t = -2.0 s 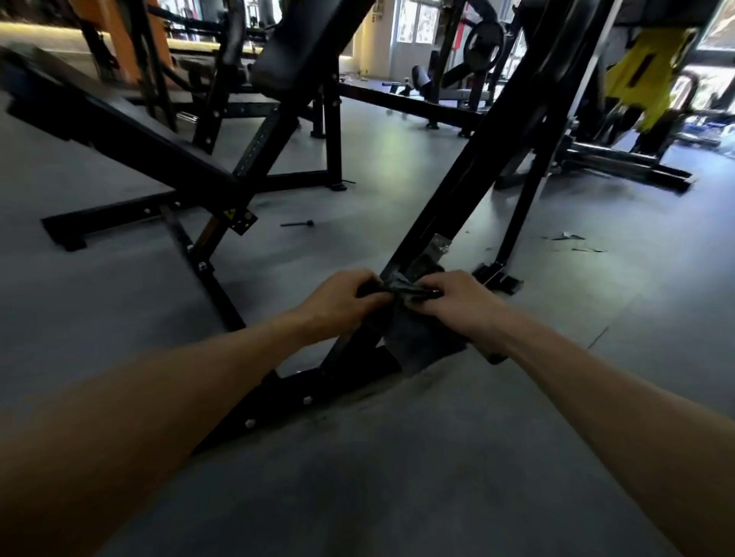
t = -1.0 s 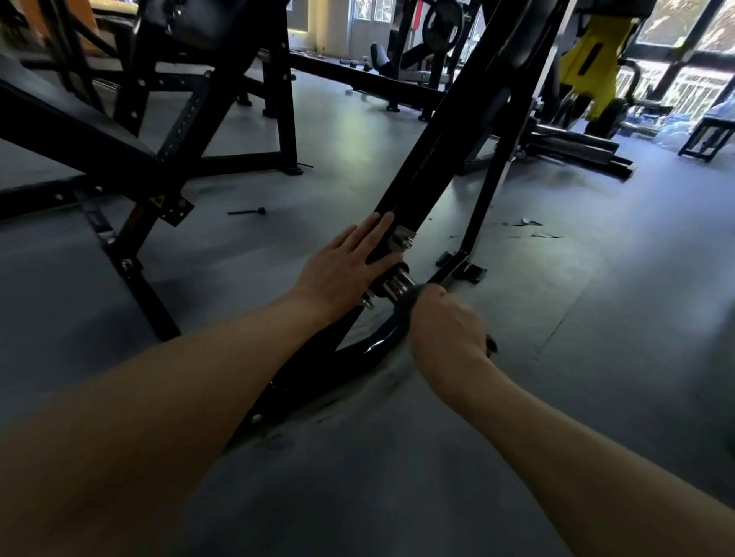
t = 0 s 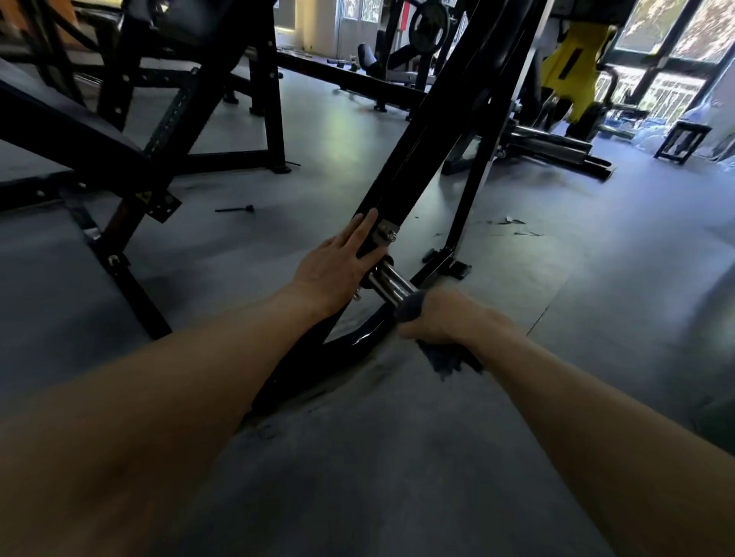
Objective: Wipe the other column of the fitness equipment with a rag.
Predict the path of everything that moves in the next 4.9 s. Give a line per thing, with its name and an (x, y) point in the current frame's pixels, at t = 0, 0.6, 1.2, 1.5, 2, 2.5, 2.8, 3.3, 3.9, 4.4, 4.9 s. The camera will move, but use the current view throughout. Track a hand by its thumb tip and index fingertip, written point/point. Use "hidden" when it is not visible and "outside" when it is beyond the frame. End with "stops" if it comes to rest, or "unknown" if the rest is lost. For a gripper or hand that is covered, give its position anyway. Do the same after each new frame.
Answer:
dark gray rag: (434, 338) (405, 325) (522, 208) (531, 151) (474, 178) (463, 170) (494, 177) (542, 17) outside outside outside
left hand: (353, 280)/(388, 237) (361, 261)/(391, 242) (503, 151)/(476, 162) (586, 102)/(530, 114) (481, 133)/(463, 128) (429, 122)/(426, 98) (445, 168)/(458, 95) (508, 21)/outside outside outside outside
right hand: (398, 330)/(413, 319) (419, 331)/(425, 313) (526, 182)/(533, 181) (537, 126)/(526, 132) (486, 160)/(466, 147) (486, 162)/(470, 148) (511, 148)/(501, 160) (553, 1)/(535, 6) outside outside outside

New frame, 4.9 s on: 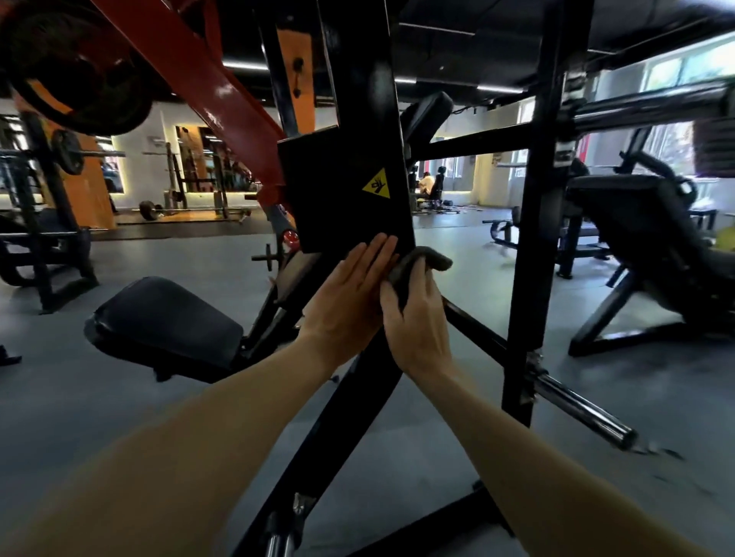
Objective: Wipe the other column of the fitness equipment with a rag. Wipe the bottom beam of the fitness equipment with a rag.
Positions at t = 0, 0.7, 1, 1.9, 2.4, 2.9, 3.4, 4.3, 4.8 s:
dark gray rag: (411, 269) (435, 329) (435, 429) (470, 469) (483, 484) (397, 540) outside outside outside
left hand: (389, 296)/(400, 245) (434, 362)/(419, 311) (423, 441)/(418, 416) (447, 517)/(445, 494) (486, 524)/(486, 504) (393, 547)/(392, 544) outside outside outside
right hand: (382, 282)/(410, 256) (427, 322)/(429, 306) (427, 420)/(433, 415) (466, 526)/(454, 500) (509, 506)/(502, 493) (406, 534)/(405, 538) outside outside outside

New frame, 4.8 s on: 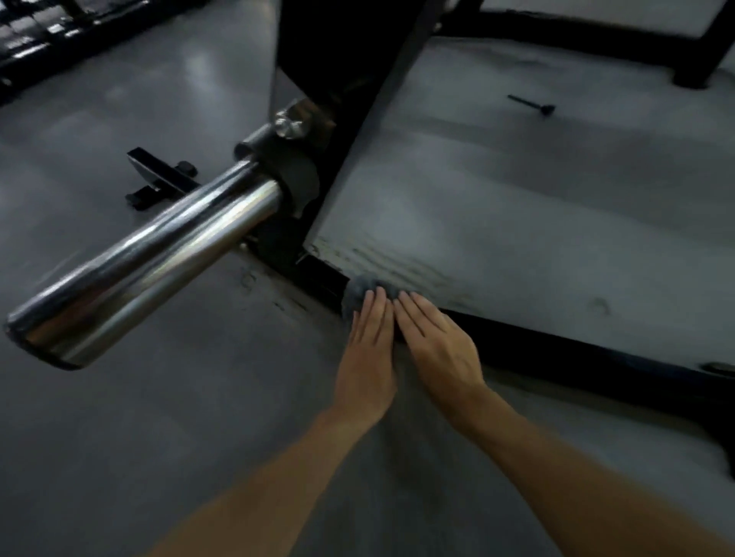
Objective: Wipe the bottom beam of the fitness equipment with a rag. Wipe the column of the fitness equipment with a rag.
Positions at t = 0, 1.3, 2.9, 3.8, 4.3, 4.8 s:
dark gray rag: (370, 299) (417, 306) (399, 120) hidden hidden hidden
left hand: (387, 342)/(385, 297) (409, 313)/(406, 308) (404, 149)/(429, 121) unknown
right hand: (414, 333)/(404, 308) (430, 311)/(427, 303) (428, 97)/(426, 32) unknown

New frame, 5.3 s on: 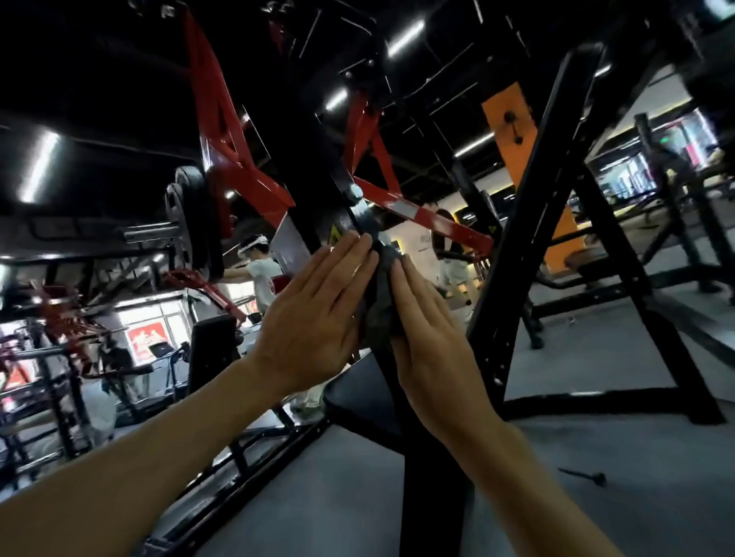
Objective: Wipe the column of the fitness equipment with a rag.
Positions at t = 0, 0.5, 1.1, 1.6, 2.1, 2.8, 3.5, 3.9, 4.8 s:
dark gray rag: (380, 299) (352, 246) (355, 238) (314, 102) (288, 141) (288, 124) (323, 169) (324, 171) (235, 6)
left hand: (366, 302)/(365, 246) (311, 200)/(298, 148) (295, 150)/(290, 95) (281, 119)/(285, 73) (269, 116)/(245, 73) (257, 111)/(244, 69) (291, 133)/(258, 98) (294, 144)/(264, 110) outside
right hand: (391, 323)/(402, 264) (366, 266)/(377, 197) (372, 274)/(371, 204) (303, 116)/(333, 61) (287, 154)/(294, 91) (303, 144)/(283, 85) (337, 186)/(317, 144) (338, 186)/(321, 139) (245, 25)/outside

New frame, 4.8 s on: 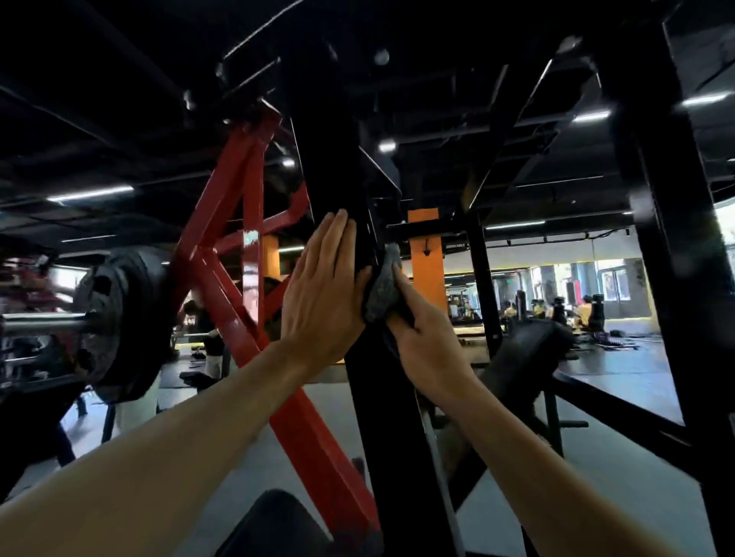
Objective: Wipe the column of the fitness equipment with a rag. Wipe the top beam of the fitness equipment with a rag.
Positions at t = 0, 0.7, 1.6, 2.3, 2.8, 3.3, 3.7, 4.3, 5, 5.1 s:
dark gray rag: (384, 285) (330, 72) (337, 80) (488, 77) (611, 100) (631, 45) (627, 39) (624, 73) (633, 91) (630, 84)
left hand: (366, 262)/(343, 222) (316, 67)/(303, 40) (293, 79)/(314, 59) (490, 68)/(478, 80) (582, 99)/(562, 108) (589, 72)/(582, 69) (620, 51)/(610, 50) (624, 59)/(611, 62) (652, 120)/(599, 83) (640, 121)/(600, 89)
right hand: (390, 313)/(391, 260) (334, 83)/(324, 58) (325, 97)/(342, 66) (506, 33)/(484, 72) (663, 68)/(663, 66) (682, 12)/outside (641, 12)/(629, 31) (630, 90)/(640, 92) (639, 130)/(630, 91) (613, 101)/(614, 94)

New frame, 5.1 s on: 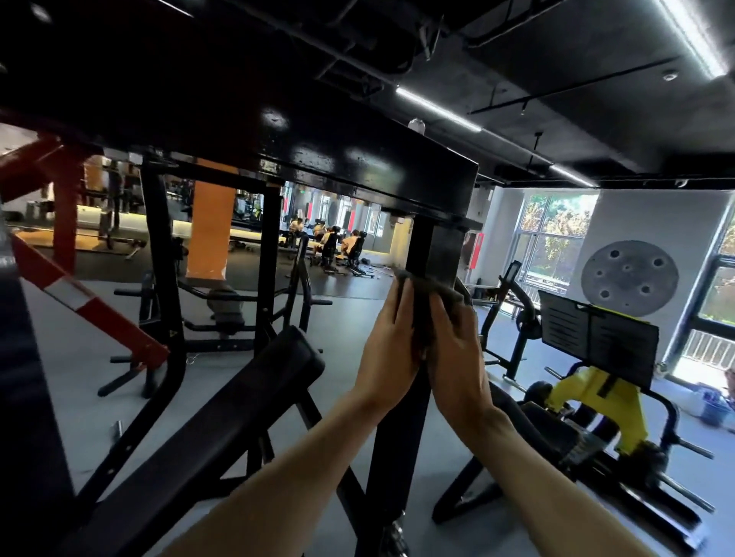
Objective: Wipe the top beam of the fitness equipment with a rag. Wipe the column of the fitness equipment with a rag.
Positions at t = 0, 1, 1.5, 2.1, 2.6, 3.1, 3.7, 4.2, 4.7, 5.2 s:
dark gray rag: (424, 296) (413, 343) (409, 364) (413, 351) (421, 285) (388, 455) (378, 497) (375, 498) (351, 533) (367, 490)

